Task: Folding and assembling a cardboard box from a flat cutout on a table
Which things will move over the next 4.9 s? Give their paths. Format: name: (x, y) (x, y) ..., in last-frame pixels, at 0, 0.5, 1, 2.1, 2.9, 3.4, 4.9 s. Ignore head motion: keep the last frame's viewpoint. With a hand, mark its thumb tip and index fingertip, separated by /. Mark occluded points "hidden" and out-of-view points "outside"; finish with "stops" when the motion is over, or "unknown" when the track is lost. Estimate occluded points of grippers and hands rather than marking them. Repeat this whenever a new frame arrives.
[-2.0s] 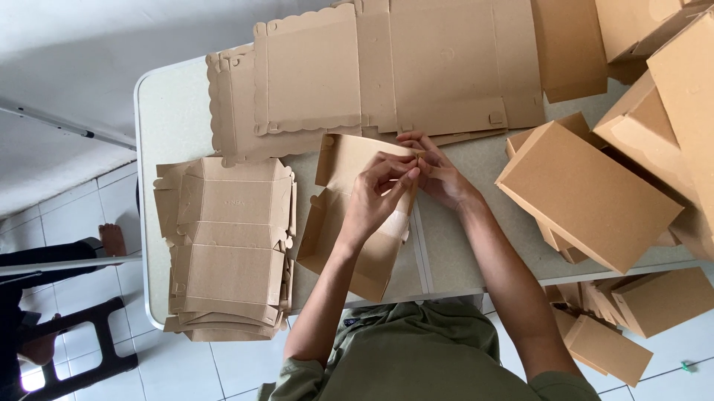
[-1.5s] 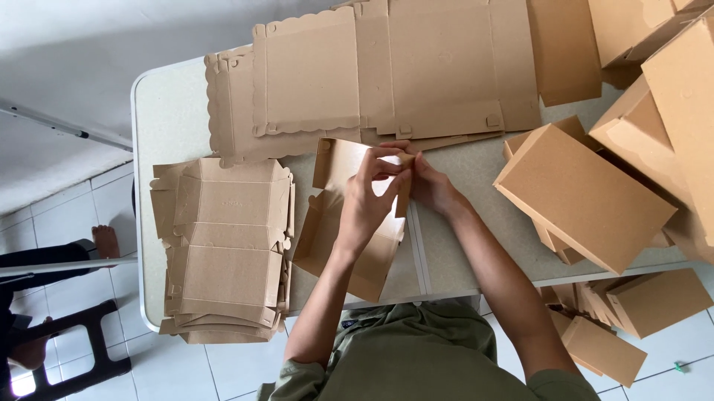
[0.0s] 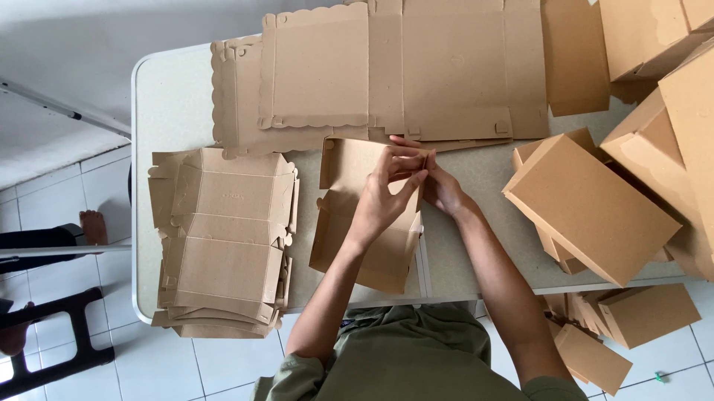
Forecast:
brown cardboard box with hinged lid: (368, 212) (371, 210) (373, 205) (369, 187) (382, 185) (387, 179) (385, 179)
left hand: (427, 174)/(418, 152) (432, 174)/(419, 156) (435, 190)/(429, 166) (341, 213)/(313, 193) (327, 207)/(331, 186) (345, 199)/(340, 180) (320, 181)/(332, 165)
right hand: (437, 144)/(392, 145) (433, 154)/(399, 144) (422, 151)/(414, 130) (424, 205)/(425, 185) (436, 190)/(435, 172) (435, 191)/(436, 166) (457, 201)/(448, 170)

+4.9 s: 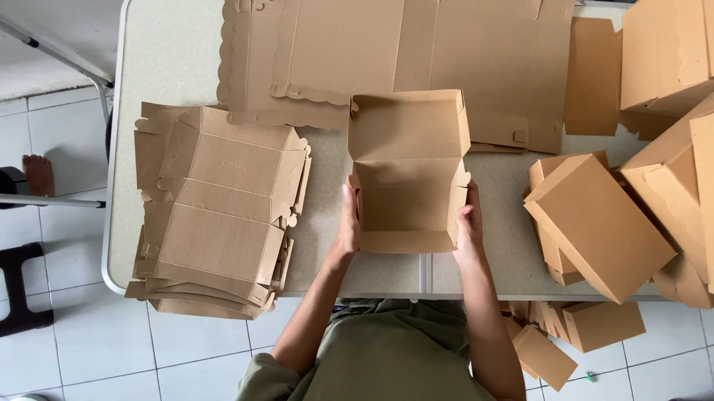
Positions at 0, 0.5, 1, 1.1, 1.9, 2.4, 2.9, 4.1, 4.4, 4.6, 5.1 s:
brown cardboard box with hinged lid: (408, 173) (415, 171) (411, 184) (413, 186) (412, 212) (404, 213) (409, 204) (413, 185) (415, 189) (415, 190) (415, 197)
left hand: (353, 167)/(355, 150) (348, 184)/(361, 181) (346, 183)/(362, 177) (349, 186)/(364, 171) (368, 188)/(361, 179) (343, 195)/(351, 177) (346, 213)/(357, 168) (364, 200)/(356, 179) (364, 214)/(372, 186) (363, 211)/(372, 189) (356, 217)/(370, 198)
right hand: (474, 204)/(464, 172) (470, 193)/(471, 177) (478, 196)/(459, 179) (491, 198)/(469, 190) (454, 196)/(460, 199) (458, 198)/(453, 185) (478, 214)/(467, 182) (463, 210)/(456, 184) (438, 233)/(458, 185) (447, 233)/(459, 192) (449, 237)/(463, 205)

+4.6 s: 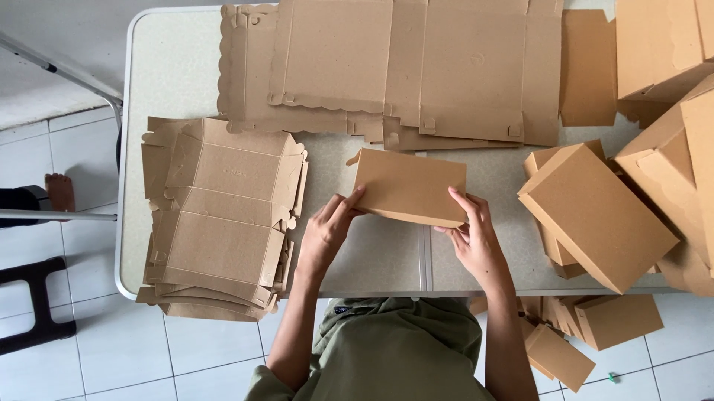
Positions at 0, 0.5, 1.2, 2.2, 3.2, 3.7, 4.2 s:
brown cardboard box with hinged lid: (408, 187) (409, 194) (406, 191) (401, 209) (403, 153) (403, 162) (388, 142)
left hand: (359, 210)/(365, 188) (351, 216)/(364, 197) (367, 216)/(361, 196) (359, 219)/(351, 194) (344, 131)/(330, 114) (343, 127)/(356, 132) (314, 124)/(337, 113)
right hand: (443, 229)/(452, 186) (446, 232)/(458, 200) (449, 230)/(451, 203) (438, 227)/(456, 188) (431, 163)/(462, 109) (469, 146)/(458, 113) (440, 159)/(450, 121)

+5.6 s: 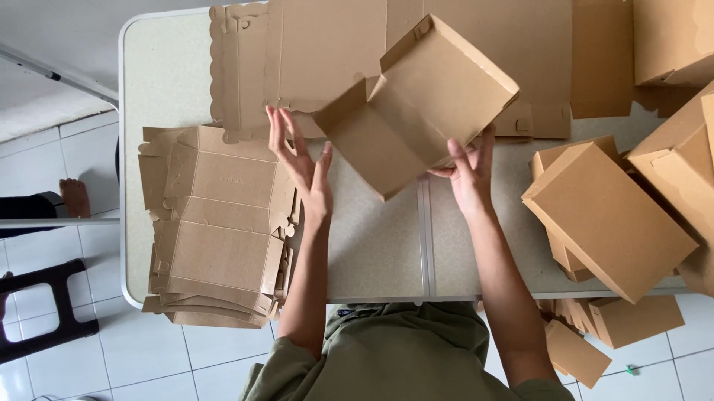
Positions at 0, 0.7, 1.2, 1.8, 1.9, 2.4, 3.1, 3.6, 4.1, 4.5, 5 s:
brown cardboard box with hinged lid: (413, 108) (419, 119) (411, 127) (415, 126) (416, 127) (415, 126) (403, 124) (402, 125) (402, 126) (400, 128) (382, 136)
left hand: (327, 141)/(272, 111) (417, 178)/(407, 166) (413, 183)/(408, 176) (414, 181)/(413, 179) (415, 181)/(412, 179) (415, 178)/(413, 176) (415, 165)/(415, 167) (417, 162)/(416, 162) (415, 166)/(415, 164) (430, 179)/(424, 157) (421, 167)/(411, 157)
right hand: (457, 140)/(483, 109) (423, 160)/(449, 125) (424, 164)/(449, 125) (419, 170)/(456, 119) (421, 165)/(456, 117) (436, 152)/(454, 125) (432, 167)/(425, 163) (436, 169)/(430, 163) (446, 169)/(428, 167) (439, 166)/(427, 166) (404, 240)/(422, 138)

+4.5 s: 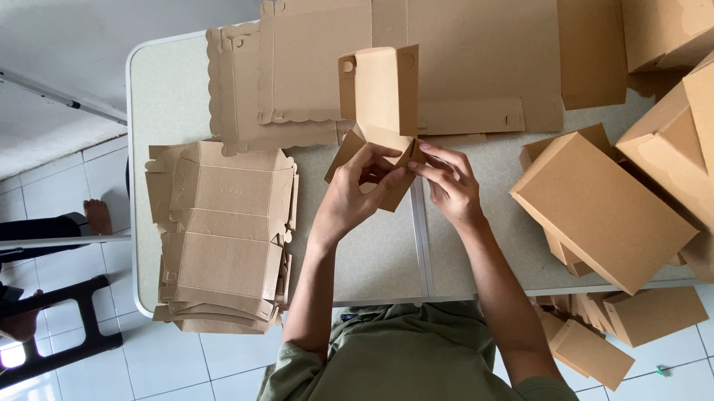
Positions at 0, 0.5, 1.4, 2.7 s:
brown cardboard box with hinged lid: (378, 129) (360, 138) (372, 123) (372, 147)
left hand: (407, 177)/(402, 156) (398, 165)/(390, 157) (405, 182)/(400, 185) (402, 165)/(404, 173)
right hand: (422, 164)/(408, 164) (390, 238)/(402, 138) (414, 193)/(413, 125) (412, 170)/(424, 139)

